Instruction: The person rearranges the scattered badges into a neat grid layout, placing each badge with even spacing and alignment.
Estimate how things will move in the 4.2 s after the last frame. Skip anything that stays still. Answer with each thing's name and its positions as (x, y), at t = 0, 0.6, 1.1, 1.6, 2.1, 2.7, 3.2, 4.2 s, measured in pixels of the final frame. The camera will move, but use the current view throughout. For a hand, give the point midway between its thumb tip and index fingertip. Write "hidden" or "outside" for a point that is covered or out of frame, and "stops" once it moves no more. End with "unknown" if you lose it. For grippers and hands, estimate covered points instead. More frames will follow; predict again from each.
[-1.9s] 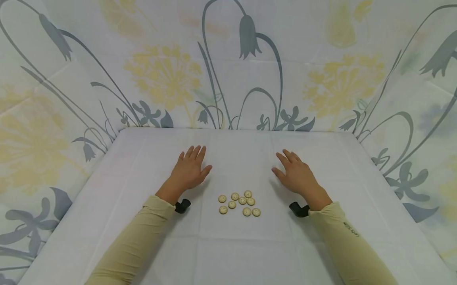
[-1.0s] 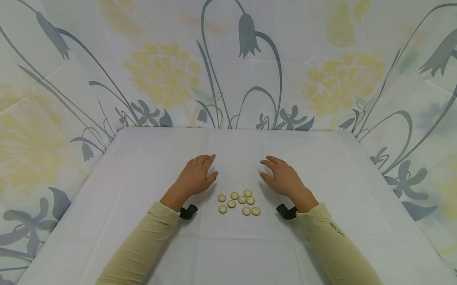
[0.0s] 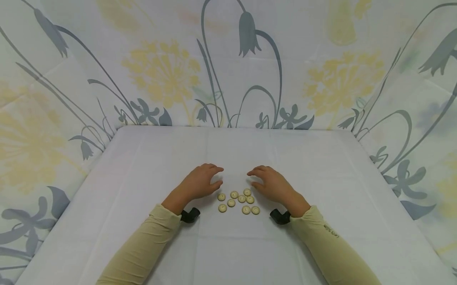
round cream badge: (221, 196) (221, 196) (222, 196) (222, 196) (222, 196) (221, 193) (217, 184) (197, 163)
left hand: (225, 177) (229, 187) (229, 193) (228, 196) (227, 197) (226, 194) (221, 184) (202, 164)
right hand: (252, 179) (249, 187) (248, 191) (248, 193) (251, 191) stops

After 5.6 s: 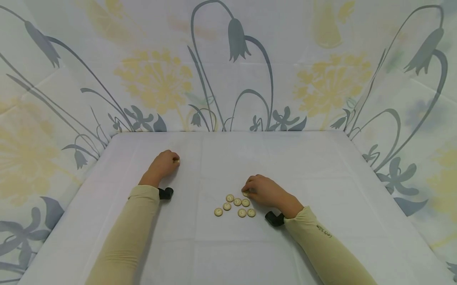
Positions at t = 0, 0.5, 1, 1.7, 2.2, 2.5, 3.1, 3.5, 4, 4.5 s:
left hand: (182, 161) (182, 161) (181, 161) (191, 162) (204, 176) (214, 186) (221, 198) (224, 208) (222, 213) (222, 213)

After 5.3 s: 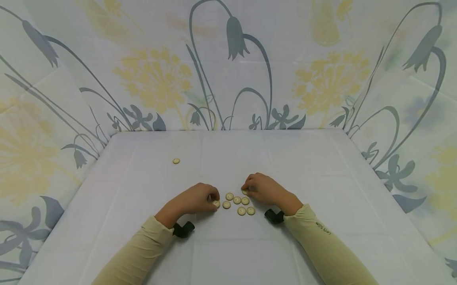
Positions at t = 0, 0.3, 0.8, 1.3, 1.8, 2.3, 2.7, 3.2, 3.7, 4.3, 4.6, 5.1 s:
round cream badge: (216, 203) (213, 198) (209, 189) (203, 181) (199, 176) (196, 172) (194, 168) (189, 164) (186, 162) stops
left hand: (220, 205) (217, 199) (213, 190) (208, 182) (203, 176) (201, 171) (198, 167) (193, 164) (190, 162) stops

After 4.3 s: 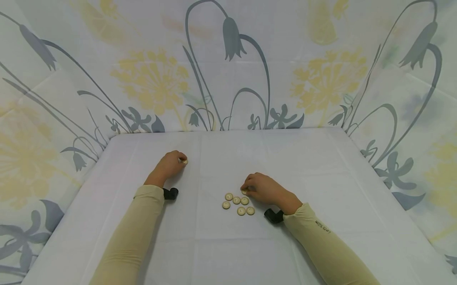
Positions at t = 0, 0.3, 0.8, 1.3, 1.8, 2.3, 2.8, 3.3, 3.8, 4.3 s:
left hand: (188, 161) (189, 161) (188, 161) (188, 162) (191, 164) (201, 167) (211, 171) (220, 179) (228, 187) (234, 194)

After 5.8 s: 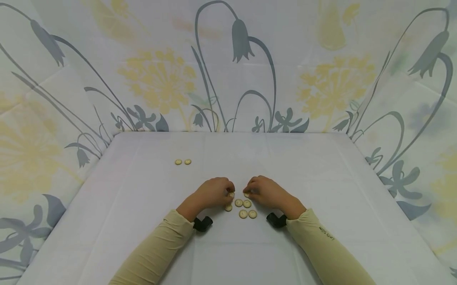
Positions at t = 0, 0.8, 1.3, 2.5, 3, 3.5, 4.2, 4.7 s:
round cream badge: (231, 194) (216, 178) (206, 169) (197, 162) stops
left hand: (235, 195) (221, 180) (211, 168) (202, 161) stops

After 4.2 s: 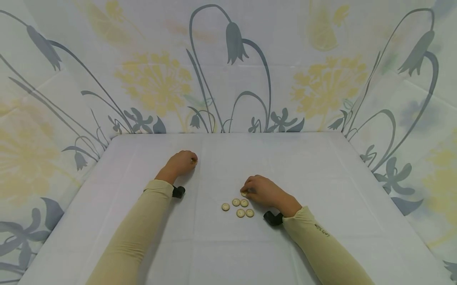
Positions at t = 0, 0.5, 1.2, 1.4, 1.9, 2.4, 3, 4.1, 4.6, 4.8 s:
left hand: (199, 161) (201, 163) (210, 170) (213, 174) (218, 184) (222, 193) (229, 202) (230, 207) stops

